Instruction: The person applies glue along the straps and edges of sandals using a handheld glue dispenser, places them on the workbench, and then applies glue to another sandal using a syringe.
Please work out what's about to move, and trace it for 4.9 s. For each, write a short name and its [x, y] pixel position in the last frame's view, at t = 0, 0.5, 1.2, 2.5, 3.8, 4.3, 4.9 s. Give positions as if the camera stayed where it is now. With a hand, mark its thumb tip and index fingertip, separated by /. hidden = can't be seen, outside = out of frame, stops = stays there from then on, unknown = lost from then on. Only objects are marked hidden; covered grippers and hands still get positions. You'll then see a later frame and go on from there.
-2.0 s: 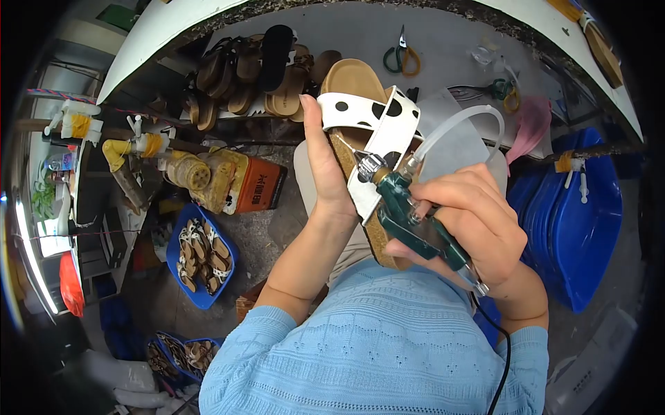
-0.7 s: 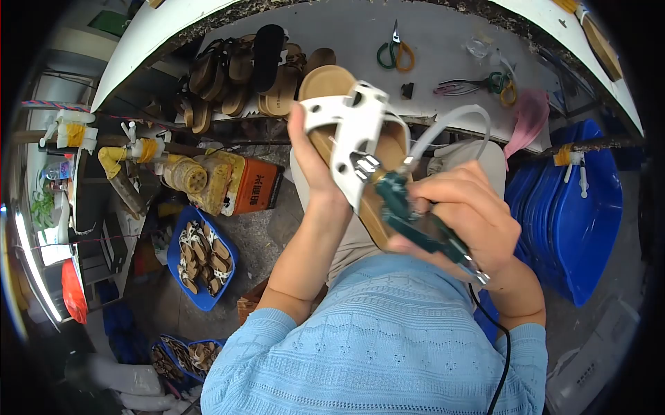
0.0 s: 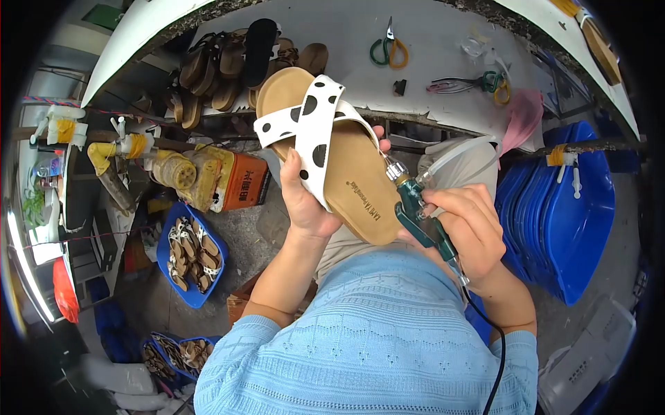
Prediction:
green glue dispenser gun: [418, 211] [416, 212] [420, 217] [352, 240] [518, 203] [521, 172] [449, 116]
white polka-dot cross-strap sandal: [330, 156] [327, 152] [325, 147] [332, 128] outside hidden hidden
left hand: [280, 147]/[352, 114] [289, 166]/[357, 115] [273, 153]/[352, 105] [249, 139]/[348, 88] outside outside [283, 185]/[279, 186]
right hand: [403, 233]/[438, 221] [416, 239]/[439, 219] [420, 250]/[444, 226] [386, 265]/[394, 246] [511, 240]/[510, 211] [522, 183]/[514, 194] [452, 121]/[455, 136]

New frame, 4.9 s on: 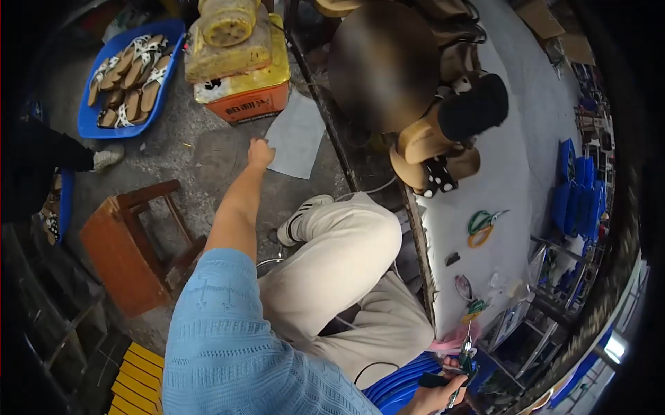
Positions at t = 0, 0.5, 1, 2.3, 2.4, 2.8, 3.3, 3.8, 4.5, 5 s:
green glue dispenser gun: [464, 365] [467, 349] [462, 352] outside outside outside outside outside outside outside
thin translucent white sheet: [296, 135] [296, 132] [297, 137] [515, 262] [514, 255] [479, 269] [479, 275] [474, 270] [470, 283] [471, 284]
left hand: [273, 148]/[268, 141] [293, 137]/[287, 136] [283, 140]/[276, 136] [496, 274]/[514, 269] [499, 268]/[512, 267] [469, 276]/[475, 271] [469, 278]/[469, 272] [459, 273]/[463, 269] [467, 283]/[468, 277] [478, 340]/[487, 337]
right hand: [464, 375]/[451, 372] [473, 354]/[456, 354] [469, 354]/[455, 356] outside outside outside outside outside outside outside

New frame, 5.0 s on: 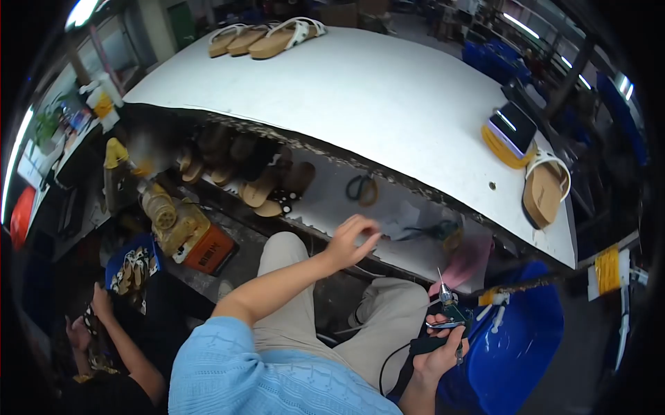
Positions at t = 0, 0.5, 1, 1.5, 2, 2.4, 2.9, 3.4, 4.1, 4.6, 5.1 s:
green glue dispenser gun: [452, 311] [407, 314] [390, 315] [322, 323] [310, 341] [311, 342] [328, 314] [307, 336] [301, 335] [297, 320] [290, 319]
white polka-dot cross-strap sandal: [260, 158] [265, 150] [248, 177] [245, 239] [249, 250] [250, 249] [255, 268] [250, 259] [245, 252] [240, 250] [231, 250]
left hand: [375, 235]/[374, 226] [274, 175]/[244, 153] [220, 177]/[244, 169] [198, 236]/[250, 220] [189, 246]/[265, 230] [191, 252]/[268, 234] [204, 243]/[279, 244] [189, 257]/[275, 236] [188, 252]/[269, 223] [193, 273]/[270, 223] [191, 277]/[259, 224]
right hand: [464, 325]/[445, 329] [423, 322]/[399, 333] [405, 328]/[383, 339] [308, 344]/[324, 338] [278, 370]/[313, 351] [280, 370]/[314, 350] [294, 326]/[327, 327] [278, 353]/[316, 345] [283, 352]/[308, 345] [280, 333]/[303, 327] [280, 333]/[303, 325]

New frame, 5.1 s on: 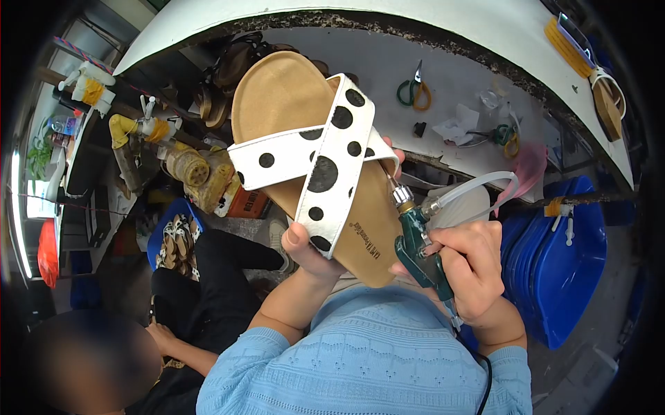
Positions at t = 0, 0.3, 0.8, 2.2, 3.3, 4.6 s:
green glue dispenser gun: [419, 247] [418, 252] [449, 240] [364, 275] [508, 225] [453, 210]
white polka-dot cross-strap sandal: [320, 171] [316, 171] [322, 176] [349, 158] [357, 176] [367, 204]
left hand: [286, 226]/[354, 127] [277, 224]/[348, 127] [274, 228]/[352, 133] [270, 162]/[370, 112] [284, 145]/[369, 118] [312, 151]/[375, 136]
right hand: [404, 268]/[442, 252] [411, 277]/[443, 257] [428, 264]/[449, 250] [393, 295]/[402, 279] [488, 251]/[495, 231] [436, 220]/[462, 213]

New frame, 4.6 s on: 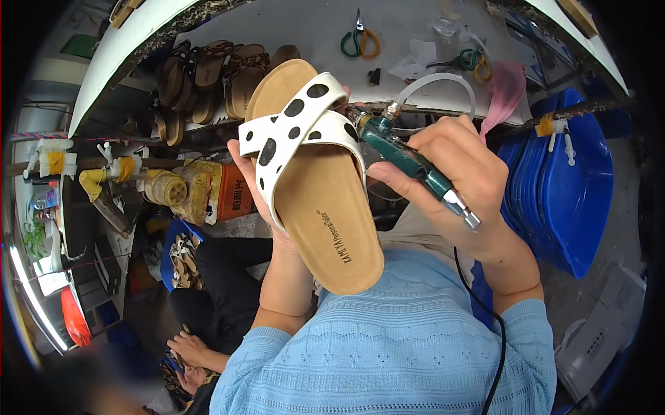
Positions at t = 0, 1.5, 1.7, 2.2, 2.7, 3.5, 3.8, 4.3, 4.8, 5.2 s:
green glue dispenser gun: [400, 156] [347, 209] [341, 205] [341, 212] [407, 200] [469, 181] [505, 174] [505, 165] [462, 128] [420, 122]
white polka-dot cross-strap sandal: [312, 174] [317, 159] [316, 157] [313, 155] [287, 162] [162, 190] outside outside outside outside
left hand: [231, 142]/[301, 100] [245, 129]/[317, 100] [249, 134]/[318, 106] [245, 134]/[316, 106] [216, 139]/[261, 100] [102, 178]/[115, 95] unknown
right hand: [382, 173]/[412, 156] [345, 242]/[374, 216] [339, 233]/[365, 208] [343, 243]/[367, 216] [383, 249]/[415, 211] [463, 204]/[470, 163] [500, 216]/[491, 182] [502, 187]/[493, 167] [460, 139]/[463, 132] [413, 131]/[419, 120]

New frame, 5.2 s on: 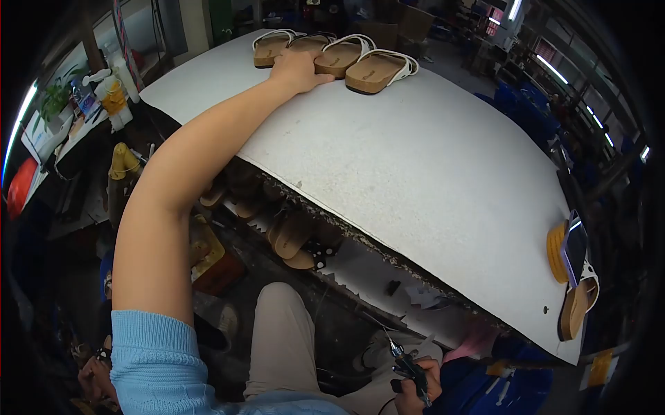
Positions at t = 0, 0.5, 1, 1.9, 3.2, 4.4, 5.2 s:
green glue dispenser gun: [409, 371] [415, 366] [408, 372] [400, 386] [409, 413] [430, 385] [417, 376]
white polka-dot cross-strap sandal: [341, 56] [324, 49] [271, 95] [257, 128] [163, 119] [351, 45] [339, 62]
white polka-dot cross-strap sandal: [379, 72] [379, 72] [379, 72] [379, 72] [379, 72] [379, 72] [354, 158]
left hand: [327, 79]/[317, 61] [306, 72]/[297, 67] [239, 181]/[227, 170] [235, 201]/[232, 208] [191, 168]/[173, 162] [359, 73]/[359, 54] [321, 205]/[329, 167]
right hand: [401, 376]/[409, 369] [411, 374]/[414, 363] [401, 378]/[404, 367] [397, 394]/[396, 386] outside [426, 396]/[421, 387] [412, 389]/[405, 385]

